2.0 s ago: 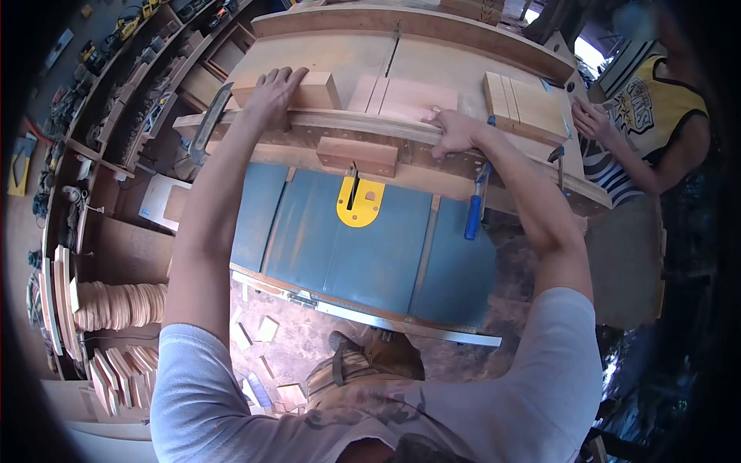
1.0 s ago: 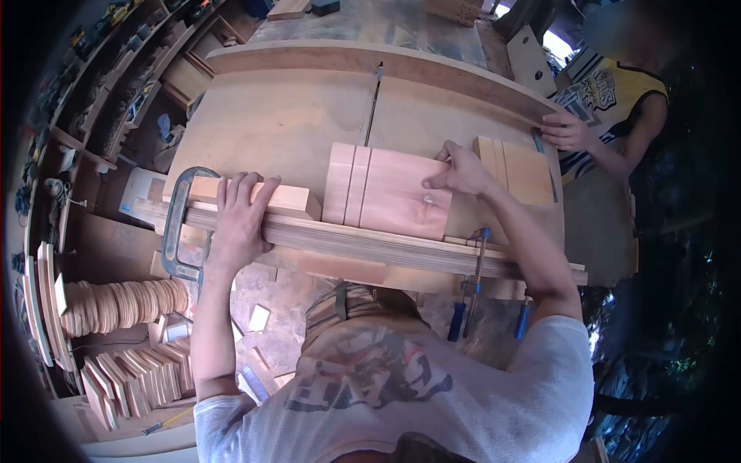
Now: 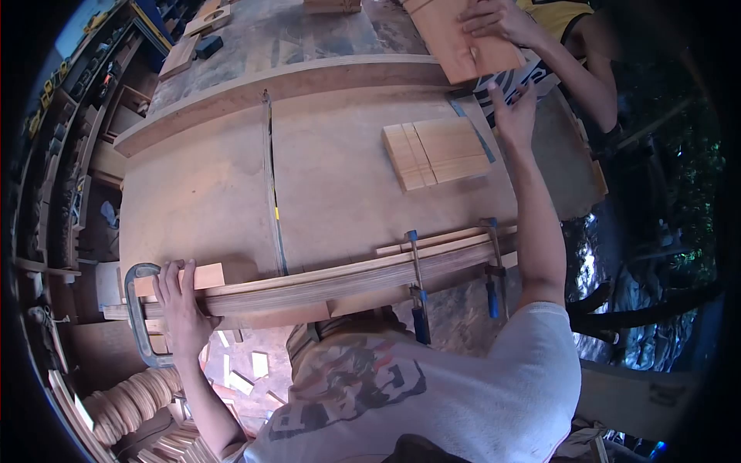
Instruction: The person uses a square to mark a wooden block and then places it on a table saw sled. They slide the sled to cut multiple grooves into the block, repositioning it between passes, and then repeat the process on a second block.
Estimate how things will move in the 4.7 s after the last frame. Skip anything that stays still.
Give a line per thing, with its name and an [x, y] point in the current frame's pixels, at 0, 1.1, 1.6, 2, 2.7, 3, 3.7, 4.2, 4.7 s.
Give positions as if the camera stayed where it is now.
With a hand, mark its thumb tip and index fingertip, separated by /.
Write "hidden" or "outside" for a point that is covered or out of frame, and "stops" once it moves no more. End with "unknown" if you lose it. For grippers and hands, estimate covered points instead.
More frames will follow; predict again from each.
pale grooved wooden block: [437, 152] [327, 212] [314, 214] [307, 201] [299, 191] [305, 194] [295, 187] [294, 201] [287, 195]
left hand: [214, 316]/[190, 260] [268, 266]/[249, 233] [260, 245]/[246, 238] [273, 248]/[271, 243] [261, 251]/[257, 252] [246, 254]/[243, 252] [230, 283]/[229, 235] [213, 283]/[214, 246] [212, 280]/[210, 240]
right hand: [482, 86]/[516, 81] [373, 215]/[368, 163] [363, 210]/[365, 172] [367, 207]/[362, 175] [357, 206]/[351, 177] [351, 211]/[342, 186] [360, 217]/[346, 183] stops

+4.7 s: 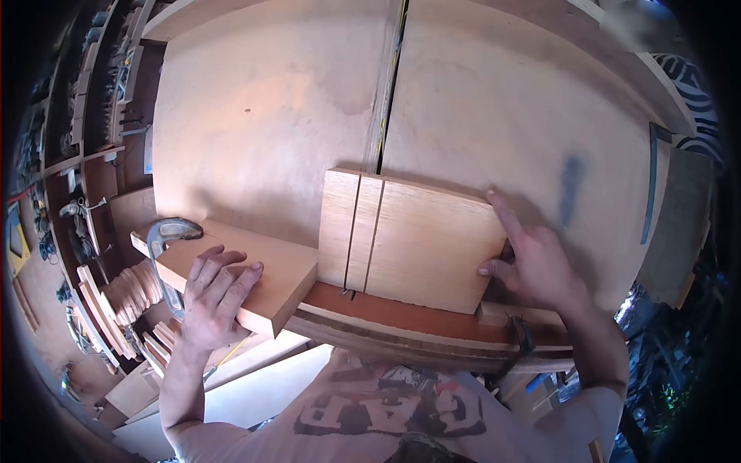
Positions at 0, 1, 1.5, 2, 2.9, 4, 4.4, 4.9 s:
plywood crosscut sled with clamped stops: [383, 162] [379, 179] [400, 100] outside [380, 188] [364, 209] [364, 209] [371, 141]
pale grooved wooden block: [406, 241] [404, 264] [428, 180] [458, 15] [412, 236] [405, 273] [404, 268] [419, 200]
left hand: [261, 307]/[259, 264] [255, 305]/[219, 305] [249, 246]/[213, 199] [255, 88]/outside [260, 306]/[213, 275] [310, 309]/[323, 258] [247, 349]/[208, 290] [233, 263]/[215, 231]
right hand: [485, 274]/[492, 196] [456, 342]/[460, 310] [482, 293]/[484, 233] [529, 132]/[518, 86] [456, 335]/[466, 281] [411, 354]/[417, 299] [424, 354]/[424, 300] [440, 302]/[449, 251]

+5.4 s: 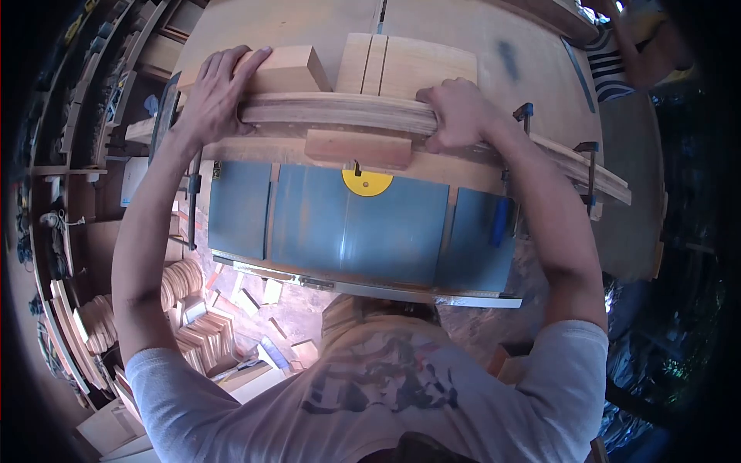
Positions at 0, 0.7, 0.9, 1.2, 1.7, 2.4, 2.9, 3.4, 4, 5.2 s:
plywood crosscut sled with clamped stops: [380, 44] [389, 27] [389, 73] [366, 189] [363, 162] stops
pale grooved wooden block: [408, 69] [416, 48] [412, 113] [391, 223] [387, 209] [384, 226] [388, 236] [389, 224] [390, 223] [388, 229]
left hand: [241, 121]/[266, 47] [250, 95]/[272, 22] [235, 166]/[246, 93] [242, 283]/[217, 231] [294, 212]/[278, 206] [214, 216]/[213, 216] [266, 220]/[247, 216] [314, 236]/[309, 229] [313, 231]/[311, 226] [244, 301]/[225, 229]
right hand: [435, 144]/[434, 113] [433, 117]/[425, 81] [424, 194]/[423, 150] [407, 305]/[410, 262] [437, 234]/[474, 168] [407, 311]/[426, 276] [407, 323]/[434, 247] [416, 333]/[429, 261] [421, 326]/[429, 264] [431, 318]/[419, 257]

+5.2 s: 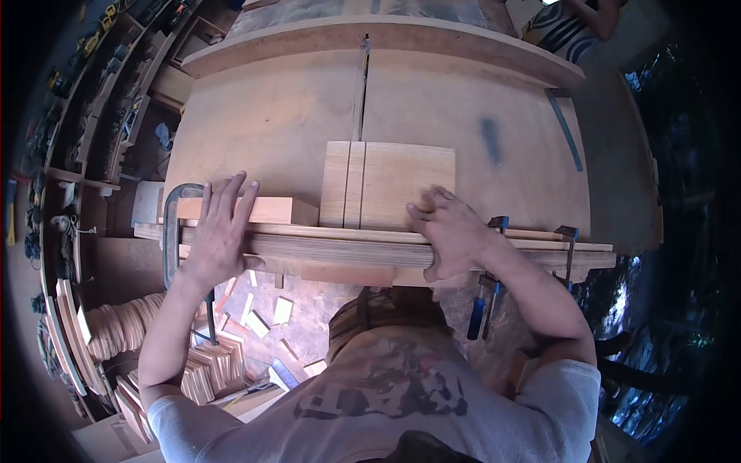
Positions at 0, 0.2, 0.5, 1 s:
plywood crosscut sled with clamped stops: [364, 139] [365, 138] [372, 129] [385, 85]
pale grooved wooden block: [388, 186] [389, 186] [395, 175] [409, 118]
left hand: [259, 257]/[251, 175] [252, 253]/[255, 173] [255, 237]/[263, 157] [266, 161]/[281, 92]
right hand: [436, 267]/[418, 211] [436, 263]/[424, 214] [437, 251]/[427, 199] [446, 183]/[433, 140]

